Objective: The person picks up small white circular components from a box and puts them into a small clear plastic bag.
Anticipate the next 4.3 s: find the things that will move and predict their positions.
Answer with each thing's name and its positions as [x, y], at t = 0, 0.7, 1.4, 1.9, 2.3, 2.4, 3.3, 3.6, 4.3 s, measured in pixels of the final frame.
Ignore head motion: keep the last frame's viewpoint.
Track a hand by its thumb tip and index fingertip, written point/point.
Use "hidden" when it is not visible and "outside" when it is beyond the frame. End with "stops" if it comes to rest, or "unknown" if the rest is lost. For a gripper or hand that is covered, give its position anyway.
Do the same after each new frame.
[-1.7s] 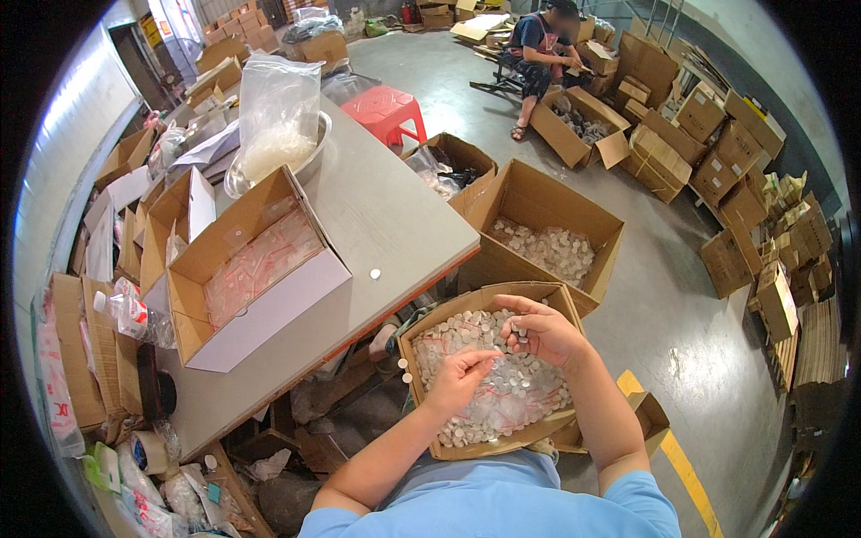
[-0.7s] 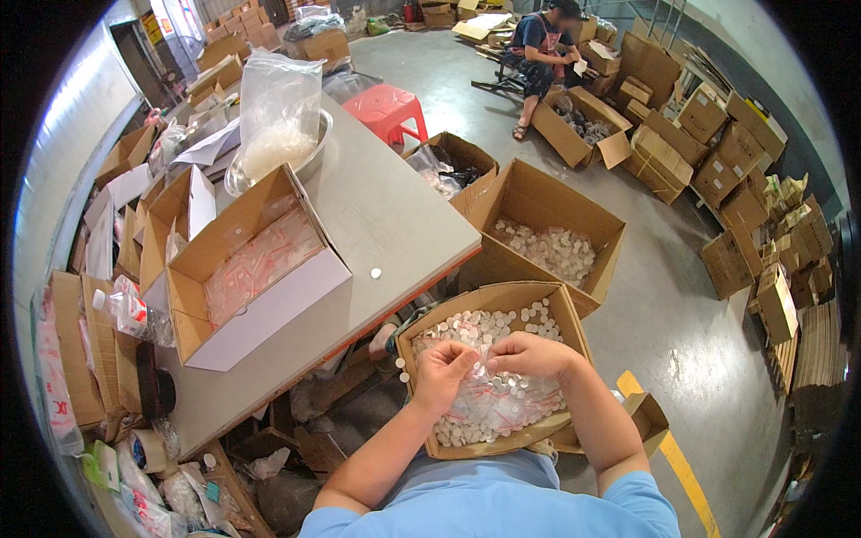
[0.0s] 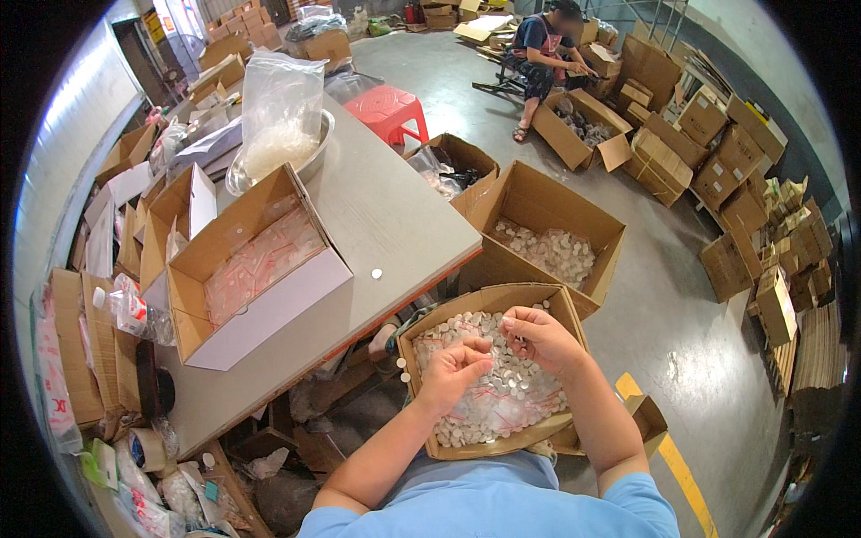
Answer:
small clear zip bag: hidden hidden hidden hidden hidden hidden hidden [513, 396] [500, 383]
handful of small white discs: [517, 342] [495, 345] [475, 372] [478, 368] [481, 369] [481, 369] hidden hidden hidden
handful of small white discs: hidden hidden hidden hidden hidden hidden hidden [504, 357] [508, 339]
left hand: [489, 364]/[487, 366] [506, 383]/[496, 370] [503, 386]/[496, 378] [490, 362]/[492, 352] [481, 354]/[481, 354] [480, 354]/[481, 356] [499, 419]/[507, 413] [500, 414]/[508, 411] [499, 378]/[495, 379]
right hand: [506, 319]/[504, 328] [511, 326]/[487, 341] [509, 344]/[486, 354] [489, 373]/[487, 363] [489, 359]/[494, 349] [490, 359]/[495, 353] [506, 368]/[499, 338] [501, 368]/[498, 353] [509, 323]/[496, 332]

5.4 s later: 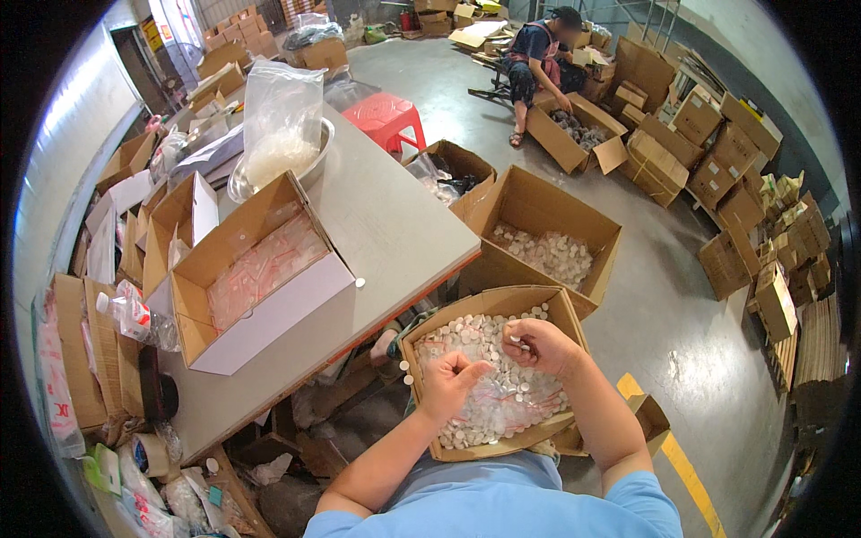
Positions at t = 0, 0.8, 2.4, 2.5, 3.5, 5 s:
handful of small white discs: [521, 346] hidden [513, 337] [513, 337] [481, 372] hidden
left hand: [484, 365]/[482, 370] [476, 354]/[476, 363] [489, 364]/[482, 367] [490, 365]/[482, 368] [505, 379]/[501, 373] [500, 336]/[496, 339]
right hand: [513, 333]/[514, 346] [487, 359]/[494, 368] [511, 311]/[500, 327] [512, 311]/[501, 327] [519, 341]/[492, 356] [535, 332]/[543, 330]

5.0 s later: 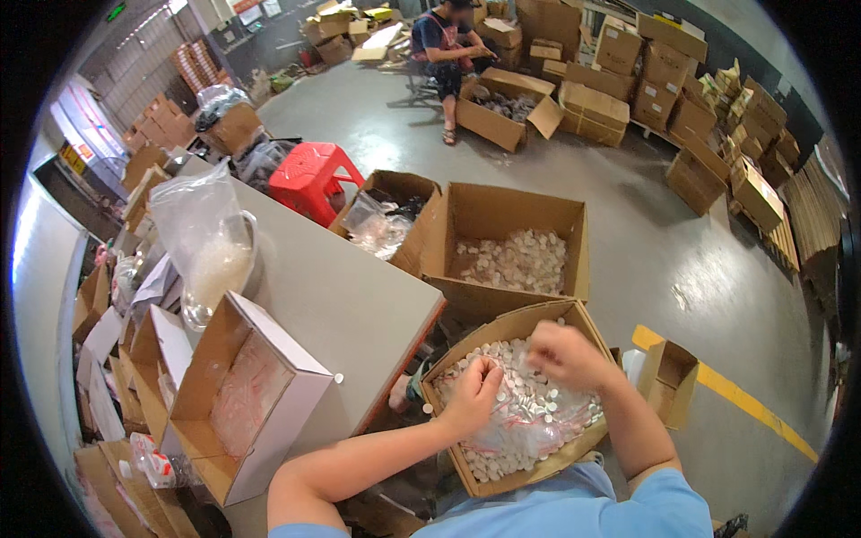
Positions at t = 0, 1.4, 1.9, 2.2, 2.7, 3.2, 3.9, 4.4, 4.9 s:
small clear zip bag: hidden hidden hidden [523, 401] [523, 390] [504, 362] stops
handful of small white discs: hidden [521, 362] [527, 358] [518, 363] [523, 364] [524, 365] [525, 362] [528, 362] [528, 343]
left hand: [499, 373]/[497, 376] [498, 379]/[505, 371] [498, 413]/[500, 408] [504, 411]/[506, 408] [515, 394]/[512, 391] [504, 360]/[500, 358] [502, 353]/[493, 355] [504, 349]/[501, 347] [509, 364]/[497, 360]
right hand: [533, 360]/[541, 355] [523, 372]/[515, 368] [527, 344]/[513, 338] [521, 358]/[505, 339] [525, 355]/[507, 338] [526, 355]/[508, 340] [523, 351]/[510, 337] [520, 353]/[511, 350] [541, 317]/[521, 327]

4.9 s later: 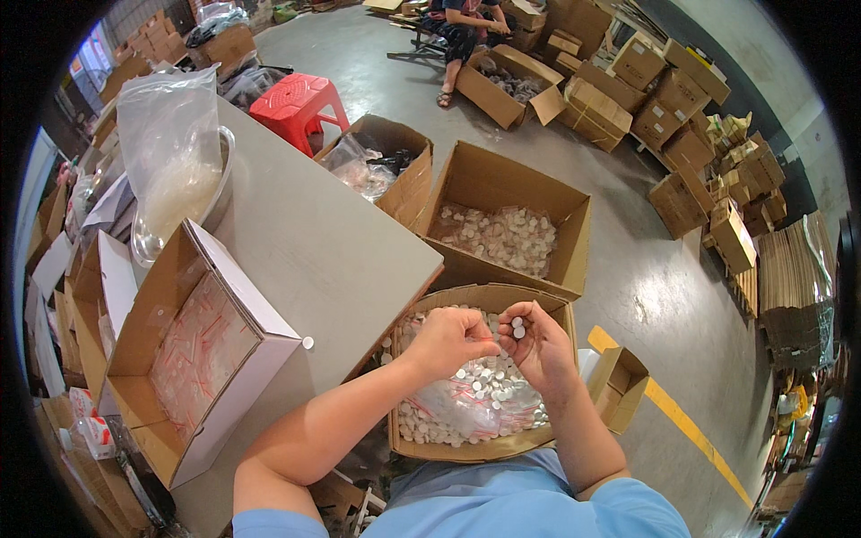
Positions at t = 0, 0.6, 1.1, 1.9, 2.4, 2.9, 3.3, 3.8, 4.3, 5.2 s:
handful of small white discs: [518, 328] [485, 357] hidden hidden hidden hidden hidden hidden hidden hidden
left hand: [496, 348]/[482, 342] [505, 381]/[500, 365] [518, 361]/[513, 359] [496, 335]/[493, 329] [479, 444]/[497, 417] [472, 454]/[496, 424] [471, 465]/[492, 438] [492, 466]/[503, 453] [502, 367]/[496, 360] [504, 355]/[497, 357]
right hand: [535, 304]/[514, 310] [533, 351]/[483, 360] [495, 366]/[493, 357] [507, 337]/[510, 337] [534, 333]/[528, 299] [561, 296]/[548, 277] [541, 377]/[531, 372] [550, 373]/[544, 366] [520, 365]/[518, 360] [508, 365]/[517, 343]

